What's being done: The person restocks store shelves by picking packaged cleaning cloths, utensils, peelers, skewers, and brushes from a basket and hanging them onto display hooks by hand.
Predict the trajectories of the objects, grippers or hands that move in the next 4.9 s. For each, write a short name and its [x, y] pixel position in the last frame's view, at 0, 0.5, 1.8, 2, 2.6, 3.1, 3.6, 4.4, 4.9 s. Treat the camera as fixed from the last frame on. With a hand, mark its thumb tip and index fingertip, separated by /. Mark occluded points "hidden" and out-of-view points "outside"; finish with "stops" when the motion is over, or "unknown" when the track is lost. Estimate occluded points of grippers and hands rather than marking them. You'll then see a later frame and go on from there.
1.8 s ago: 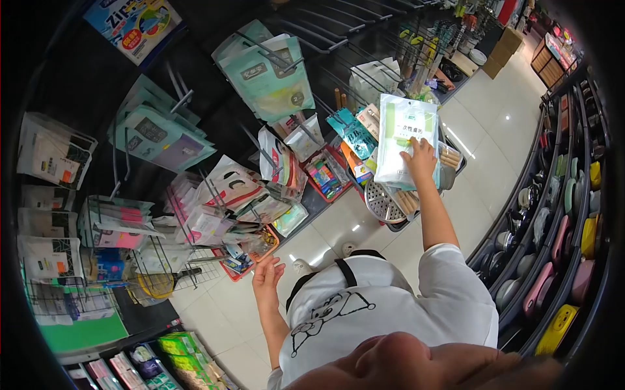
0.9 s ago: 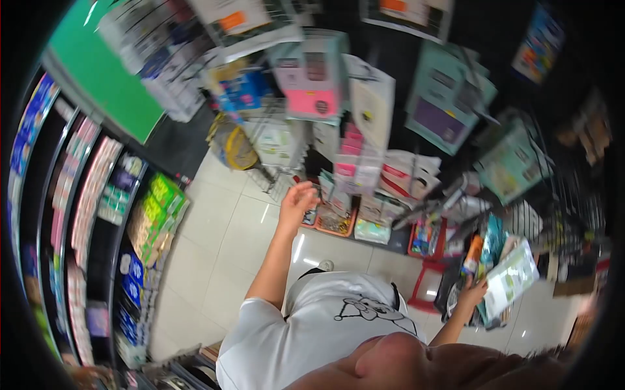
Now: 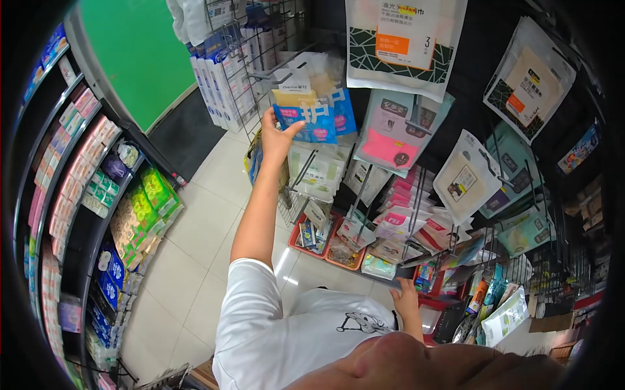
white and green disposable tablecloth pack: [505, 317] [505, 317] [505, 317] [508, 312] [514, 326] [479, 318] [430, 305] [264, 253] [248, 264]
blue and yellow rubber gloves pack: [304, 105] [247, 167] [496, 349] [503, 344] [500, 342] [467, 336] [436, 326] [311, 187] [290, 141]
left hand: [302, 123]/[279, 108] [247, 172]/[240, 167] [489, 341]/[490, 334] [494, 326]/[495, 316] [502, 338]/[506, 326] [481, 329]/[479, 319] [427, 324]/[424, 314] [260, 263]/[256, 258] [246, 273]/[242, 271]
right hand: [393, 291]/[400, 280] [386, 295]/[392, 283] [498, 358]/[497, 354] [505, 353]/[504, 349] [503, 352]/[503, 347] [478, 342]/[476, 340] [452, 329]/[450, 326] [332, 195]/[328, 191] [305, 144]/[301, 141]

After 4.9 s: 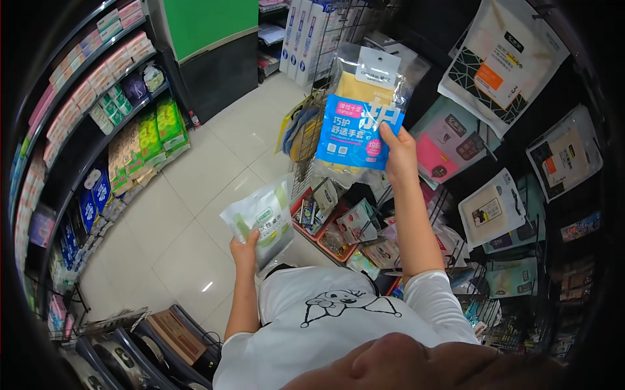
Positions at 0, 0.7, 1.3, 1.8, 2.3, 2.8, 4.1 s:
white and green disposable tablecloth pack: [261, 223] [264, 224] [308, 223] [326, 204] [322, 191] [341, 164] [343, 159]
blue and yellow rubber gloves pack: [361, 115] [370, 105] [369, 94] stops
left hand: [257, 232]/[252, 228] [260, 235]/[254, 231] [296, 225]/[294, 217] [296, 211]/[293, 207] [240, 261]/[241, 261] [241, 299]/[241, 299] [249, 312]/[247, 313]
right hand: [382, 124]/[377, 119] [389, 118]/[384, 115] [327, 214]/[332, 202] [343, 189]/[343, 188] [343, 177]/[345, 178] [356, 158]/[360, 161] [355, 221]/[357, 220]

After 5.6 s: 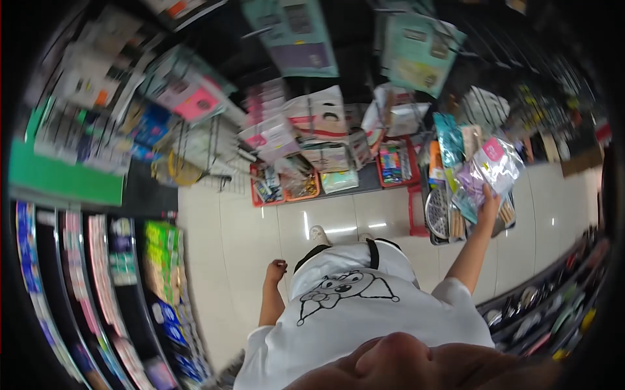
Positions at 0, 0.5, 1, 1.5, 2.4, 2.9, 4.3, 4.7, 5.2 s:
small pink, white and purple pack: [491, 170] [320, 196] [281, 195] [269, 164] [273, 142] stops
light blue pack with lilac cloth: [467, 203] [467, 203] [467, 203] [467, 203] [467, 203] [494, 185] [341, 146] [206, 145] [160, 122]
left hand: [286, 263]/[284, 262] [286, 207]/[278, 195] [257, 180]/[258, 178] [253, 149]/[254, 147] [263, 186]/[259, 180] [327, 188]/[326, 182] [308, 132]/[305, 129] [170, 144]/[168, 141] [132, 126]/[133, 125]
right hand: [485, 186]/[490, 181] [342, 205]/[342, 188] [313, 207]/[316, 194] [321, 208]/[325, 199] [354, 190]/[361, 184] [490, 196]/[503, 205] [373, 170]/[372, 156] [301, 168]/[294, 150] [302, 166]/[298, 154]

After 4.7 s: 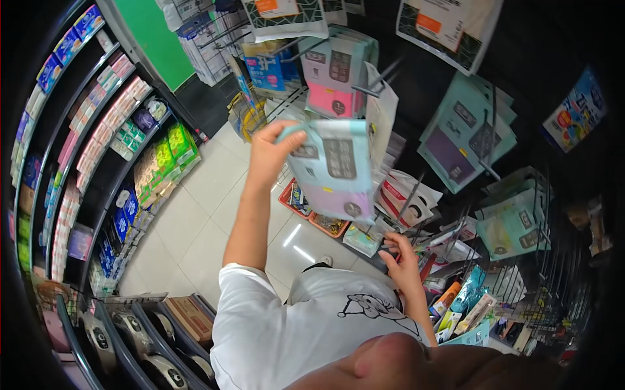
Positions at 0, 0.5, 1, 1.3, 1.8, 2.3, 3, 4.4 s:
light blue pack with lilac cloth: [332, 169] [301, 93] [316, 91] stops
teal cleaning cloth pack: [472, 336] [472, 336] [472, 336] [472, 336] [465, 348] [479, 355] [443, 262] [462, 163]
left hand: [304, 135]/[302, 129] [274, 68]/[275, 68] [289, 64]/[284, 58] [297, 121]/[280, 108] [418, 275]/[423, 275] [417, 285]/[421, 285] [441, 242]/[441, 233] [452, 203]/[455, 186]
right hand: [382, 254]/[389, 236] [378, 246]/[383, 234] [388, 257]/[394, 248] [442, 300]/[452, 298] [448, 354]/[453, 367] [461, 367]/[466, 366] [434, 300]/[443, 294] [447, 319]/[454, 316]

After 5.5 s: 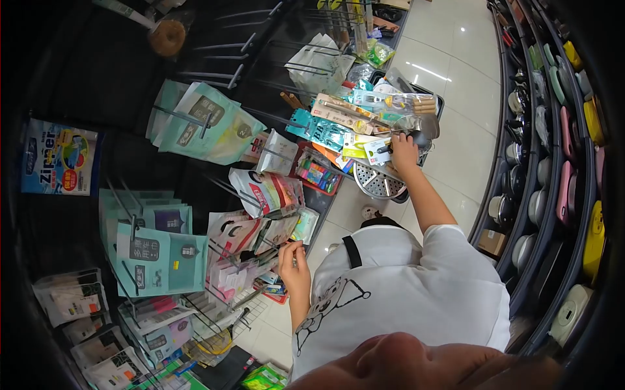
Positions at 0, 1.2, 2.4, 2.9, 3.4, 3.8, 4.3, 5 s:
black and yellow peeler on white card: [389, 148] [399, 126] [533, 140] [532, 90] [530, 38] outside outside outside
left hand: [300, 250]/[301, 245] [342, 246]/[343, 241] [529, 172]/[526, 169] [534, 109]/[534, 111] [522, 29]/[519, 26] outside outside outside
right hand: [397, 147]/[395, 140] [397, 132]/[396, 122] [541, 146]/[530, 141] [536, 102]/[530, 98] [531, 44]/[526, 41] [518, 12]/[514, 11] outside outside

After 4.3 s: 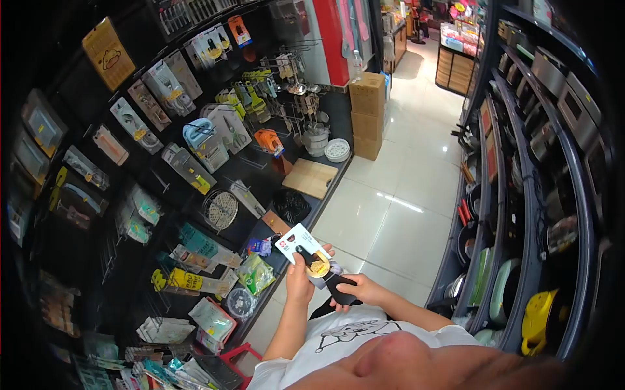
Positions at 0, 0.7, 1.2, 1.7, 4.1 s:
black and yellow peeler on white card: [315, 263] [280, 133] [233, 46] [223, 48] hidden
left hand: [297, 253]/[315, 244] [259, 155]/[269, 154] [267, 208]/[269, 208] [276, 185]/[276, 185] outside
right hand: [339, 287]/[333, 290] [298, 145]/[294, 151] [244, 57]/[240, 62] [235, 59]/[231, 64] [261, 287]/[260, 284]

